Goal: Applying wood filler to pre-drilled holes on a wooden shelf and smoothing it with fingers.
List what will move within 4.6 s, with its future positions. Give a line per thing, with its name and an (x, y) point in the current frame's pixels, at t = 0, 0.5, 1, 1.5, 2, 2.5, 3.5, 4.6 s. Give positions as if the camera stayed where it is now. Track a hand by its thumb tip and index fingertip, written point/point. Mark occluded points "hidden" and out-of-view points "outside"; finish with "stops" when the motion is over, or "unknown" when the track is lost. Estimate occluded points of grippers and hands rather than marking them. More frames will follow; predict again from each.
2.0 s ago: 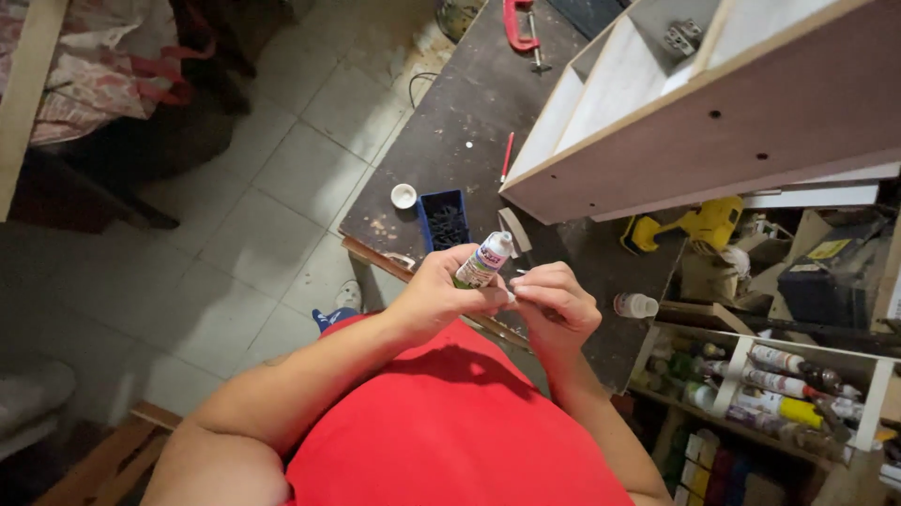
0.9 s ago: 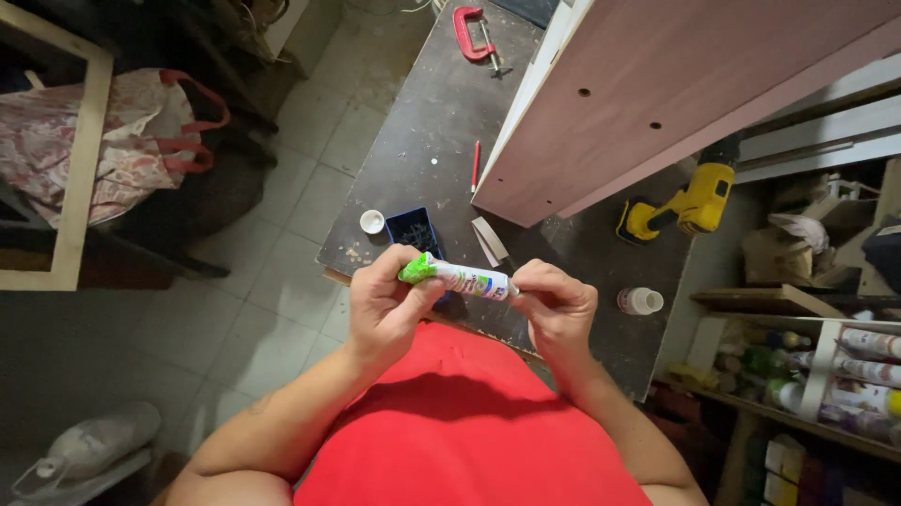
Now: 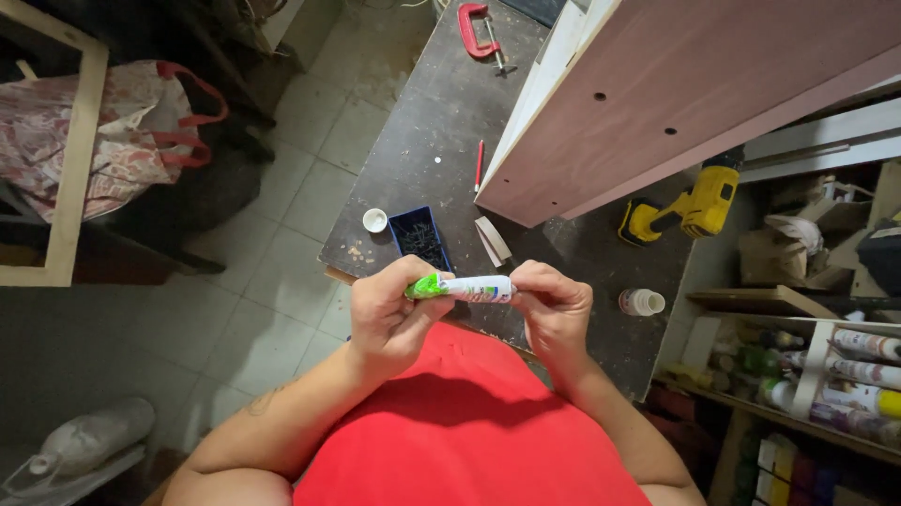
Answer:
white and green filler tube: (463, 288) (456, 293) (449, 288) (444, 290) (409, 259) (381, 246) (327, 226) (313, 226)
small white screw cover cap: (515, 290) (512, 291) (507, 290) (506, 287) (507, 283) (584, 222) (671, 136) hidden
left hand: (454, 290)/(446, 290) (448, 296)/(440, 296) (441, 293)/(432, 290) (437, 297)/(427, 294) (388, 266)/(389, 266) (354, 249)/(356, 250) (302, 225)/(309, 226) (292, 222)/(293, 226)
right hand: (503, 292)/(508, 282) (505, 291)/(506, 282) (497, 293)/(501, 284) (498, 291)/(502, 282) (498, 287)/(503, 280) (582, 227)/(586, 223) (665, 140)/(684, 136) (648, 140)/(678, 125)

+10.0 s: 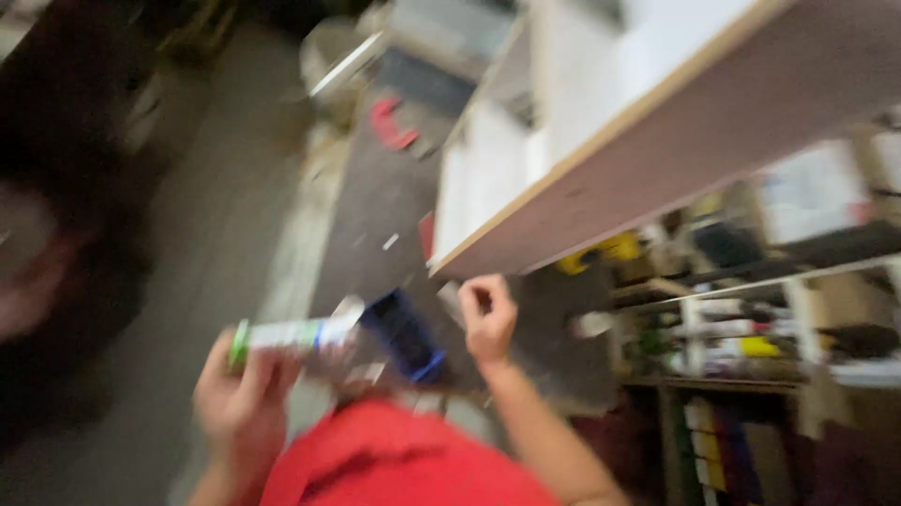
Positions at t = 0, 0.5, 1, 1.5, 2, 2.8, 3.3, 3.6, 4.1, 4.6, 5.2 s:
white and green filler tube: (293, 336) (220, 383) (207, 402) (213, 407) (248, 389) (358, 388) (442, 379) (488, 383) (486, 366) (454, 366) (393, 370)
small white screw cover cap: hidden hidden hidden hidden hidden (384, 381) (474, 364) (520, 369) (558, 371) (509, 370) (452, 372)
left hand: (265, 347)/(264, 352) (179, 392)/(192, 400) (166, 415)/(180, 419) (174, 417)/(187, 424) (216, 392)/(225, 400) (330, 365)/(356, 366) (414, 355)/(434, 356) (462, 361)/(478, 360) (455, 360)/(458, 353) (424, 365)/(425, 357) (354, 374)/(357, 368)
right hand: (468, 288)/(465, 293) (359, 323)/(362, 322) (352, 326)/(351, 324) (352, 315)/(353, 313) (361, 318)/(360, 315) (382, 373)/(387, 382) (473, 364)/(474, 362) (520, 378)/(520, 366) (551, 372)/(555, 368) (508, 378)/(513, 368) (448, 380)/(454, 371)

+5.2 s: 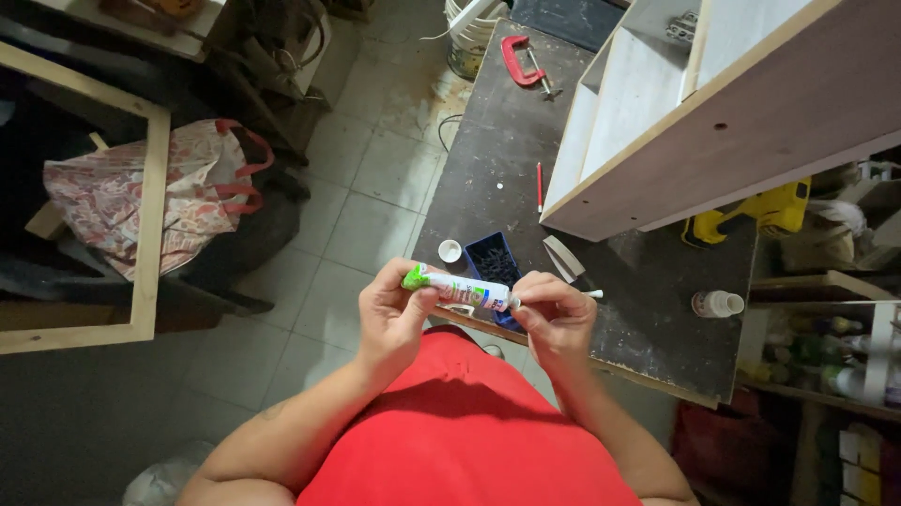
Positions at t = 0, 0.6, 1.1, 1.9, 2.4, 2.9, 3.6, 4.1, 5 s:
white and green filler tube: (459, 288) (443, 299) (447, 305) (450, 316) (452, 311) (409, 273) (398, 261) (400, 255) (402, 255)
small white screw cover cap: (515, 301) (504, 306) (506, 303) (509, 302) (513, 301) (674, 189) (708, 138) hidden hidden
left hand: (422, 284)/(427, 280) (425, 299)/(425, 296) (433, 308)/(428, 299) (439, 322)/(434, 312) (443, 317)/(436, 305) (381, 279)/(389, 270) (375, 265)/(382, 255) (374, 260)/(382, 247) (377, 257)/(383, 245)
right hand: (511, 308)/(518, 300) (498, 312)/(506, 305) (499, 308)/(504, 302) (502, 304)/(506, 301) (505, 300)/(512, 300) (674, 196)/(681, 191) (709, 147)/(718, 140) (708, 138)/(724, 143) (705, 152)/(711, 149)

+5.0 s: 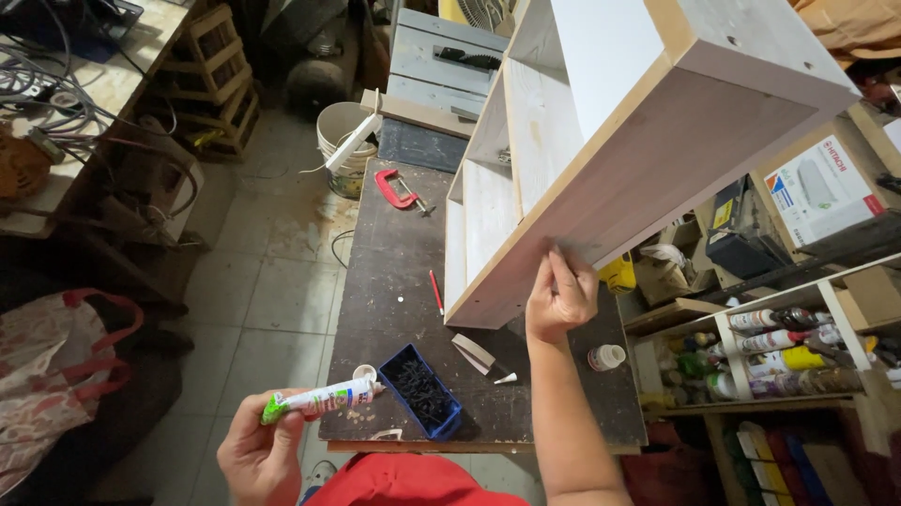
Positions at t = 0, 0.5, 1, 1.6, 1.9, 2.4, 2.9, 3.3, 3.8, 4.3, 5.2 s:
left hand: (294, 411)/(298, 395) (300, 407)/(306, 393) (311, 405)/(314, 392) (499, 300)/(523, 266) (513, 279)/(544, 248) (511, 283)/(544, 247) (499, 288)/(531, 250) (496, 296)/(517, 255) (489, 298)/(510, 257) (494, 302)/(516, 262) (512, 286)/(541, 245)
right hand: (551, 252)/(553, 250) (508, 266)/(547, 244) (525, 277)/(549, 253) (518, 278)/(553, 246) (521, 284)/(551, 244) (526, 286)/(551, 248) (526, 273)/(546, 242) (520, 273)/(546, 239) (525, 272)/(548, 242) (523, 275)/(547, 243) (529, 283)/(551, 243)

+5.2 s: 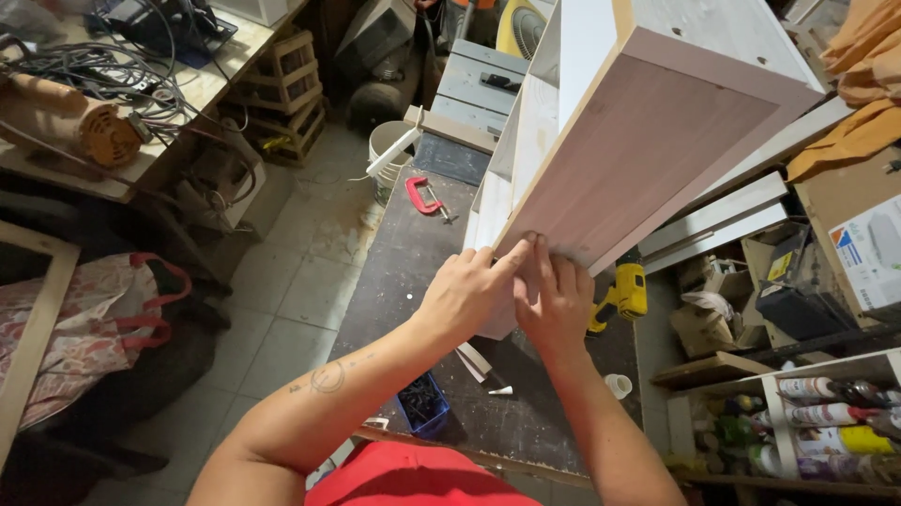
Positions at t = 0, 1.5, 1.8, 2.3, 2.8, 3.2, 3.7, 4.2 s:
white and green filler tube: hidden (400, 306) (402, 304) (405, 302) (402, 301) (399, 302) (387, 305) (315, 358)
left hand: (499, 281)/(527, 241) (414, 312)/(407, 286) (416, 309)/(409, 285) (420, 307)/(413, 282) (417, 306)/(409, 283) (415, 307)/(407, 285) (401, 311)/(393, 286) (297, 330)/(297, 326)
right hand: (512, 277)/(536, 240) (536, 243)/(535, 240) (538, 241)/(532, 243) (533, 236)/(533, 244) (527, 242)/(532, 243) (535, 244)/(540, 253) (539, 269)/(542, 260) (459, 353)/(452, 352)

